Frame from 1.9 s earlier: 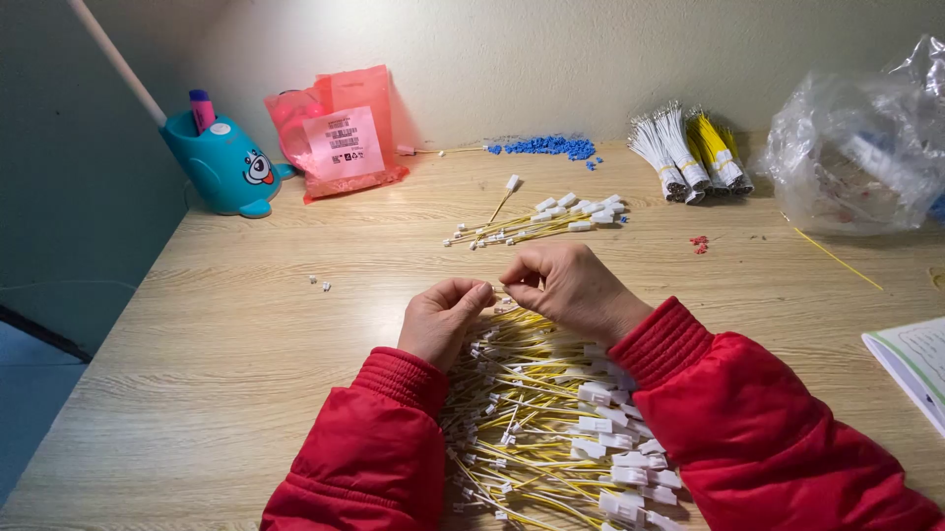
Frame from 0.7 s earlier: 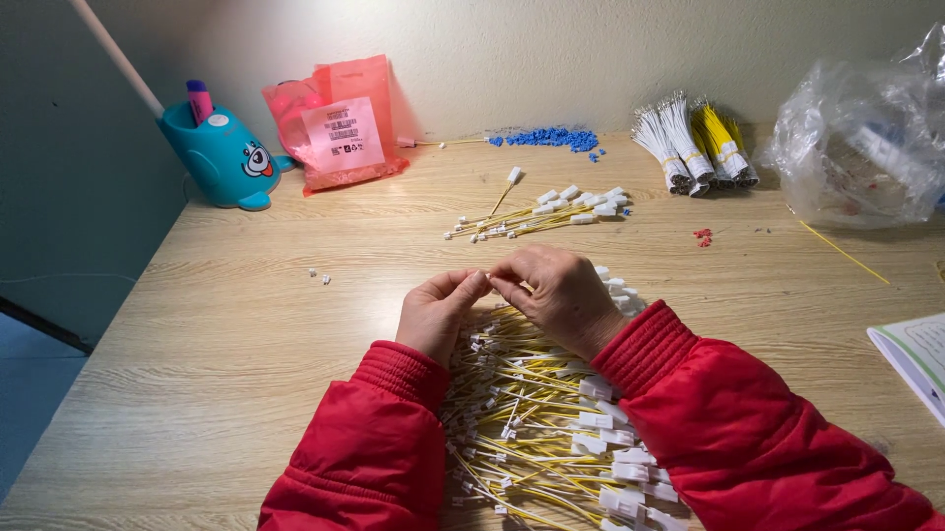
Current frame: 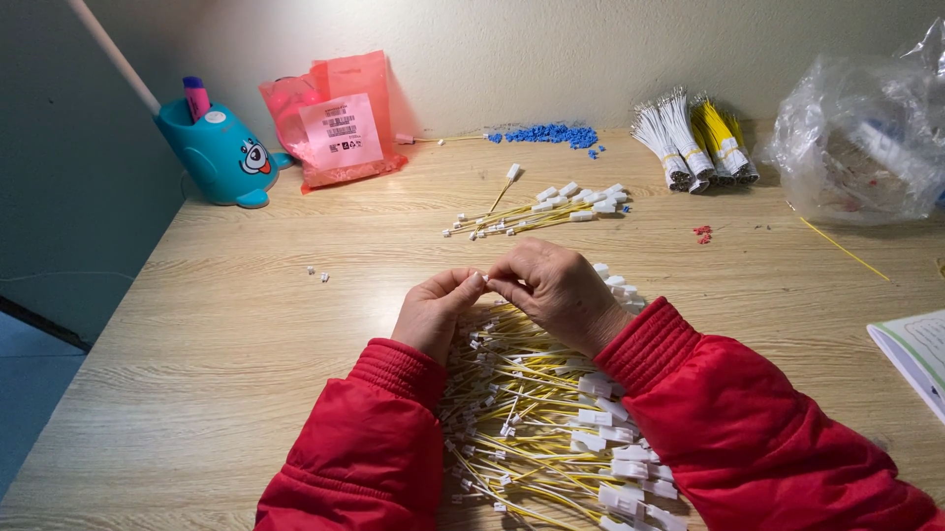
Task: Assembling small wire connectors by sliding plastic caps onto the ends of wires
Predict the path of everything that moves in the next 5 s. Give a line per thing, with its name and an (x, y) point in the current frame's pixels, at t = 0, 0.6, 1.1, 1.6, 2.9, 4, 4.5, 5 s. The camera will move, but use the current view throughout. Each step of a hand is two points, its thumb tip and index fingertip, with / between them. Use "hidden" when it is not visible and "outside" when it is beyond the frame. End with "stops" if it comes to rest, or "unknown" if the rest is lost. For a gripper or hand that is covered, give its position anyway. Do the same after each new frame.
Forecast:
yellow wire with white connectors: (489, 277) (492, 280) (498, 287) (534, 291) hidden hidden hidden hidden
yellow wire with white connectors: (502, 192) (502, 192) (502, 192) (502, 192) (497, 183) (530, 275) stops
right hand: (488, 281)/(491, 282) (495, 280)/(491, 280) (499, 293)/(496, 288) (539, 215)/(533, 217) (532, 172)/(533, 172) (581, 275)/(577, 283) (580, 271)/(572, 272) (696, 217)/(682, 213)

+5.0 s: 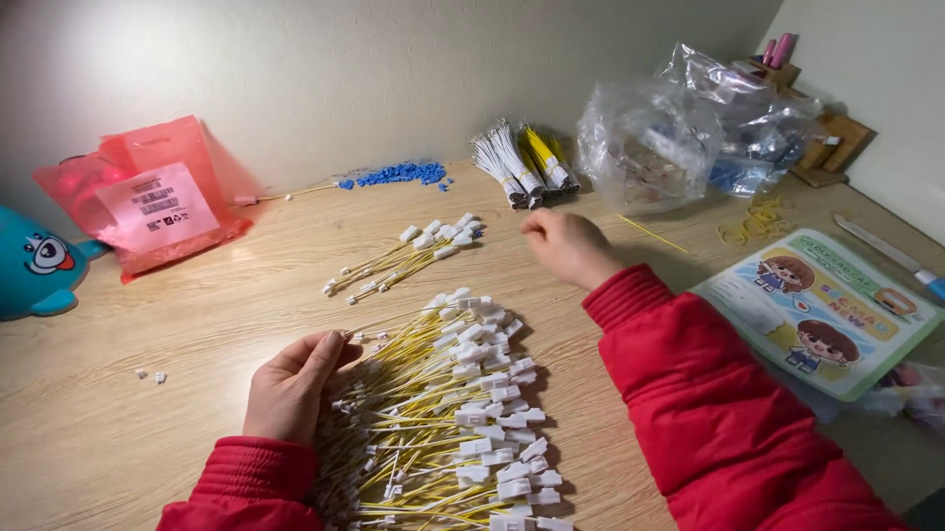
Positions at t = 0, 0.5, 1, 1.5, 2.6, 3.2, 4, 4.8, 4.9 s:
yellow wire with white connectors: (391, 319) (389, 320) (388, 322) (390, 323) (358, 337) (352, 336) (362, 327) (328, 341) (328, 340)
left hand: (338, 340)/(346, 342) (339, 340)/(347, 344) (340, 341)/(350, 342) (343, 342)/(354, 344) (357, 332)/(359, 325) (357, 337)/(359, 332) (339, 330)/(343, 326) (320, 321)/(323, 320) (321, 323)/(324, 320)
right hand: (534, 233)/(523, 230) (562, 253)/(544, 257) (546, 261)/(546, 256) (537, 245)/(545, 249) (351, 319)/(355, 324) (349, 326)/(352, 331) (370, 309)/(359, 307) (351, 363)/(349, 361) (350, 365)/(349, 362)

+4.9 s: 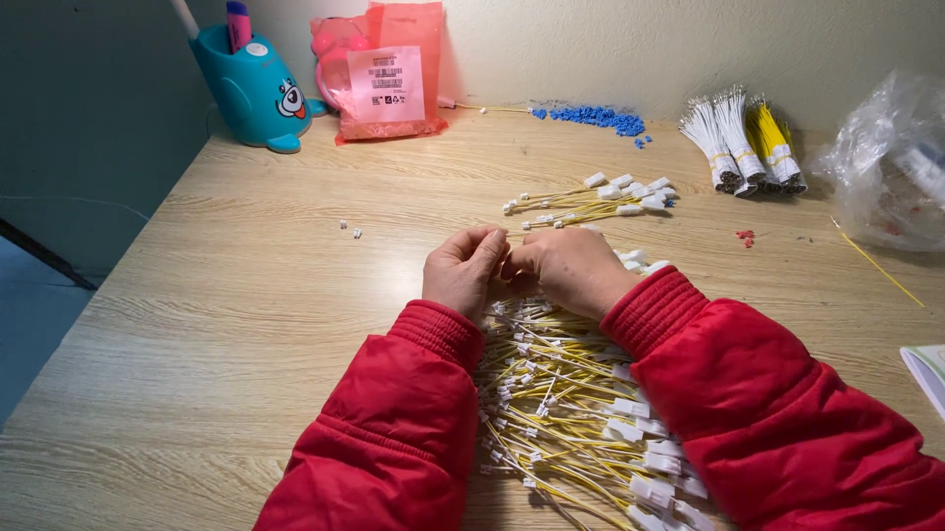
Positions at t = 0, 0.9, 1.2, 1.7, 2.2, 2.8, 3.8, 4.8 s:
yellow wire with white connectors: (506, 251) (508, 243) (537, 244) (545, 255) (542, 261) (542, 264) (546, 251) (544, 254)
left hand: (503, 233)/(503, 232) (500, 232)/(500, 233) (529, 240)/(526, 234) (536, 260)/(538, 252) (533, 265)/(533, 260) (532, 264)/(536, 260) (533, 248)/(534, 244) (535, 248)/(537, 255)
right hand: (517, 281)/(518, 277) (512, 272)/(522, 269) (546, 246)/(542, 255) (553, 252)/(546, 253) (549, 264)/(549, 263) (546, 261)/(539, 259) (553, 249)/(550, 248) (551, 250)/(546, 251)

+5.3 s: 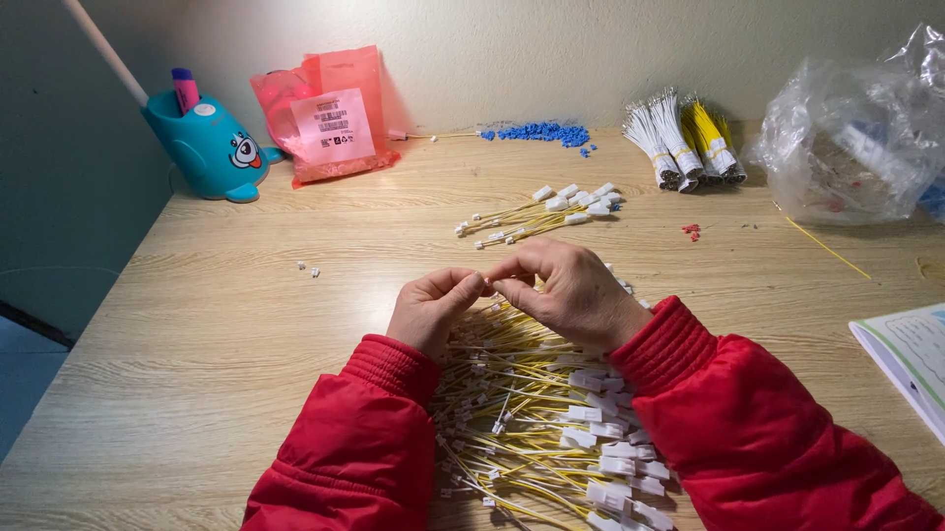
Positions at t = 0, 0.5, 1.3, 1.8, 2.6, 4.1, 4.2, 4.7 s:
yellow wire with white connectors: hidden hidden (523, 230) (524, 222) (514, 268) (512, 284) stops
left hand: (481, 275)/(486, 280) (489, 284)/(493, 284) (496, 300)/(497, 285) (479, 277)/(475, 257) (474, 284)/(476, 277) stops
right hand: (492, 282)/(487, 280) (502, 291)/(499, 288) (542, 228)/(542, 228) (540, 213)/(552, 212) (551, 264)/(554, 264) (713, 243)/(685, 242) (702, 242)/(682, 243) (680, 243)/(680, 245)

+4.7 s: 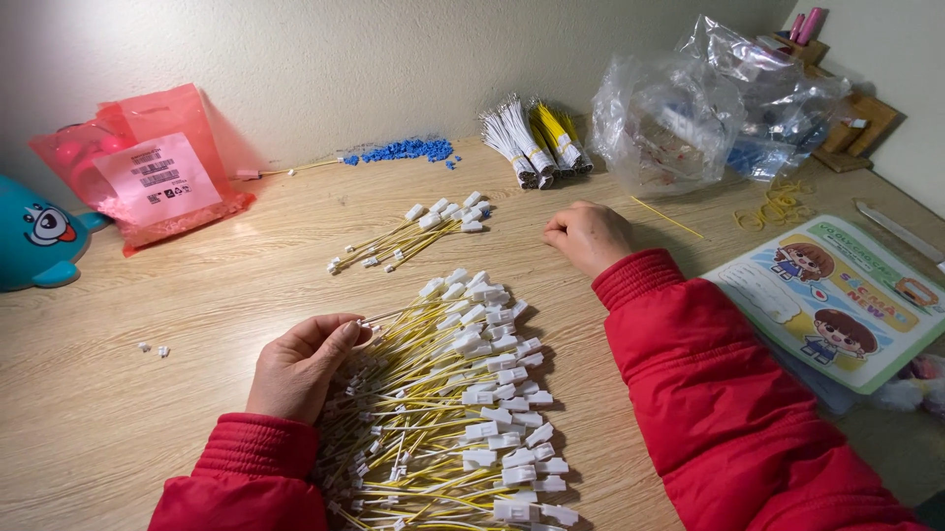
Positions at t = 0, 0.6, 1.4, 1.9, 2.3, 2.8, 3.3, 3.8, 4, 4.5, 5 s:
yellow wire with white connectors: (396, 311) (400, 309) (377, 322) (370, 321) (369, 322) (364, 322) (361, 319) (359, 316) (359, 317) (360, 318) (349, 317)
left hand: (359, 327)/(361, 318) (365, 323)/(366, 315) (366, 321)/(363, 305) (368, 313)/(364, 306) (366, 313)/(363, 306) (363, 312)/(362, 305) (363, 313)/(360, 306) (365, 313)/(363, 311) (359, 314)/(359, 310) (363, 318)/(363, 314) (343, 309)/(331, 291)
right hand: (551, 236)/(551, 238) (519, 229)/(521, 232) (370, 289)/(370, 302) (357, 301)/(360, 311) (357, 301)/(362, 313) (354, 306)/(363, 314) (352, 308)/(360, 315) (349, 301)/(350, 304) (350, 309)/(336, 306) (350, 314)/(339, 314) (357, 313)/(346, 315)

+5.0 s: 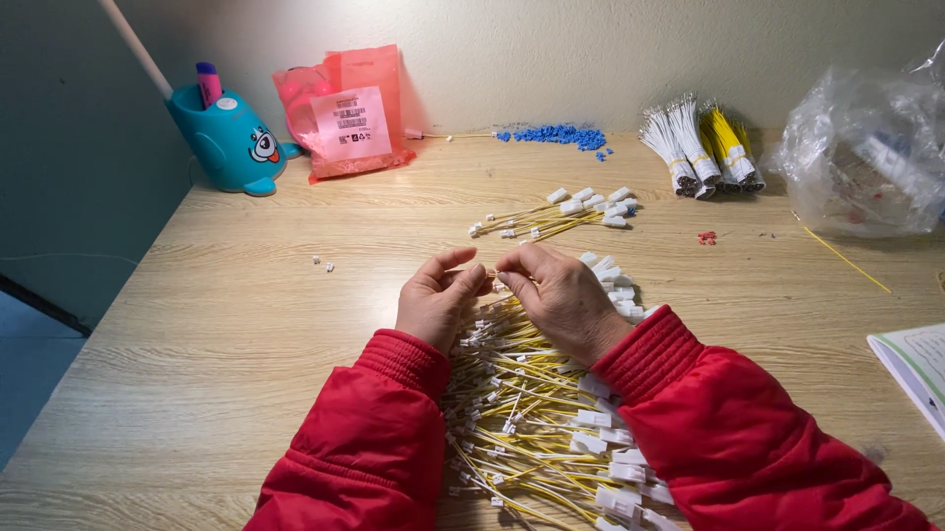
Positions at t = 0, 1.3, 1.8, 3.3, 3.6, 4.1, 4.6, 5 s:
yellow wire with white connectors: hidden hidden hidden (567, 224) (555, 228) (538, 225) (558, 236) (544, 259)
left hand: (483, 269)/(474, 250) (482, 271)/(487, 275) (485, 274)/(487, 278) (494, 287)/(498, 273) (485, 276)/(487, 255) (485, 285)/(490, 257) (476, 275)/(467, 248) (481, 273)/(482, 257)
right hand: (503, 274)/(493, 273) (496, 276)/(491, 276) (495, 275)/(492, 274) (606, 216)/(607, 208) (603, 229)/(596, 215) (575, 199)/(576, 196) (600, 237)/(602, 219) (607, 264)/(609, 245)

